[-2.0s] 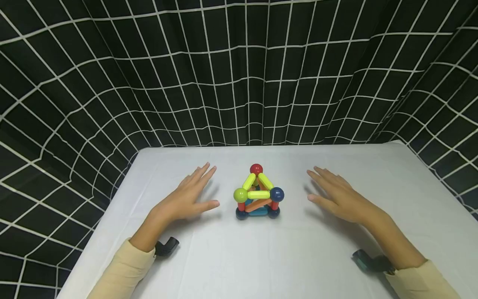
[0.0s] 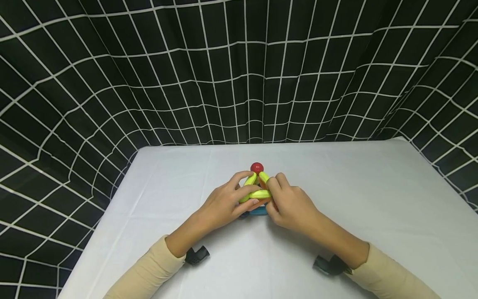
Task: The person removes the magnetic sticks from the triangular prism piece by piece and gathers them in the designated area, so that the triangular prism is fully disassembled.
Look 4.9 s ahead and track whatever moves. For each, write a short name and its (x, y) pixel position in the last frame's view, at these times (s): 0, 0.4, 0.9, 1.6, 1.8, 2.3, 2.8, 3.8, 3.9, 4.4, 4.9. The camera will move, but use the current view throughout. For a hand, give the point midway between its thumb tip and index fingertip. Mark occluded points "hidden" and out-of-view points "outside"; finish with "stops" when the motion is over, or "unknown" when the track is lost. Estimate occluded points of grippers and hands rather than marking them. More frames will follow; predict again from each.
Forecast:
dark blue magnetic ball: hidden hidden hidden hidden hidden (285, 180) (285, 171) (276, 154) stops
right hand: (279, 196) (278, 196) (276, 195) (274, 195) (273, 195) (283, 180) (286, 170) (280, 154) stops

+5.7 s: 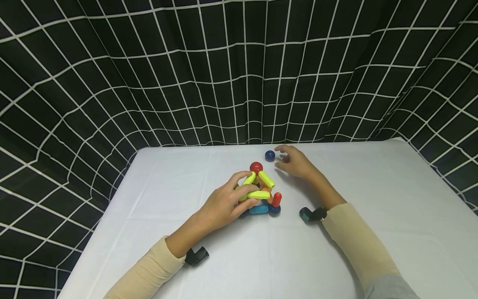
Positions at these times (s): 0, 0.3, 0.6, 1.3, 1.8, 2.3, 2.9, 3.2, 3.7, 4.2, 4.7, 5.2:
neon yellow magnetic stick: (258, 195) (258, 195) (258, 195) (258, 195) (258, 195) (258, 195) (261, 192) (275, 181) (288, 165) (292, 167) (294, 171) (293, 173)
left hand: (262, 197) (262, 197) (262, 197) (262, 197) (258, 193) (253, 196) (251, 195) (252, 195) (253, 191) (257, 193) stops
right hand: (280, 158) (276, 158) (274, 159) (277, 156) (267, 180) (255, 202) (257, 198) (272, 186) (290, 168) (295, 169) (297, 173) (297, 175)

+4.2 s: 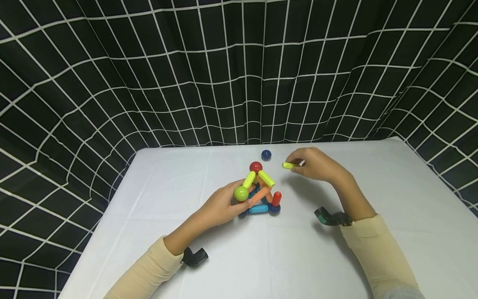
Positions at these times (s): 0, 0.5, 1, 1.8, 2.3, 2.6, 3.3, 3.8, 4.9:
neon yellow magnetic stick: (267, 179) (267, 179) (267, 179) (267, 179) (267, 179) (270, 175) (278, 170) (283, 170) (290, 180)
right hand: (294, 168) (296, 172) (296, 175) (295, 173) (269, 174) (270, 177) (278, 172) (285, 172) (295, 180)

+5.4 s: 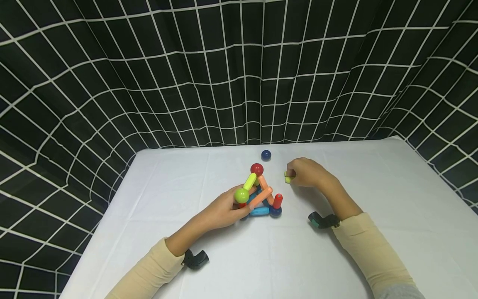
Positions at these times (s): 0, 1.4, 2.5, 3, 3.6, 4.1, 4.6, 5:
lime green magnetic ball: (242, 196) (242, 196) (246, 199) (248, 201) (260, 183) (276, 158) (281, 154) (280, 155)
right hand: (296, 181) (265, 180) (252, 203) (252, 202) (255, 192) (275, 160) (283, 155) (282, 155)

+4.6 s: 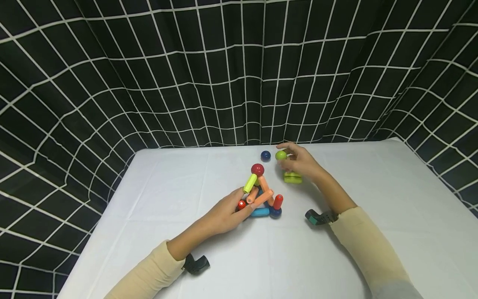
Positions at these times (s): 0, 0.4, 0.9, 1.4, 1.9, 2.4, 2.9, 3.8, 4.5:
neon yellow magnetic stick: (250, 184) (250, 184) (250, 184) (250, 184) (250, 184) (250, 184) (250, 184) (257, 166) (268, 172)
left hand: (259, 204) (259, 204) (260, 202) (263, 199) (260, 200) (259, 202) (262, 196) stops
right hand: (282, 156) (281, 156) (281, 156) (279, 154) (279, 154) (281, 152) (260, 178) (260, 168) (265, 174)

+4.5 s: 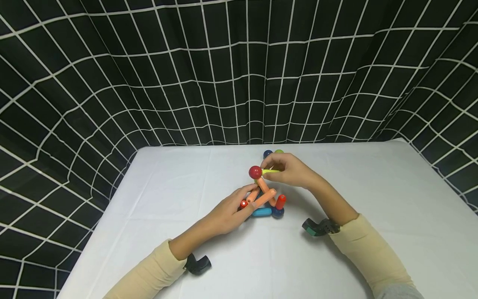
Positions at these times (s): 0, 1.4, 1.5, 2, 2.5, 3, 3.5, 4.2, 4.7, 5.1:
neon yellow magnetic stick: (271, 172) (290, 178) (291, 180) (294, 186) (297, 186) (296, 184) (296, 184) (297, 185) hidden hidden
right hand: (268, 173) (288, 179) (290, 180) (296, 186) (301, 187) (301, 186) (303, 185) (298, 180) (259, 171) (258, 173)

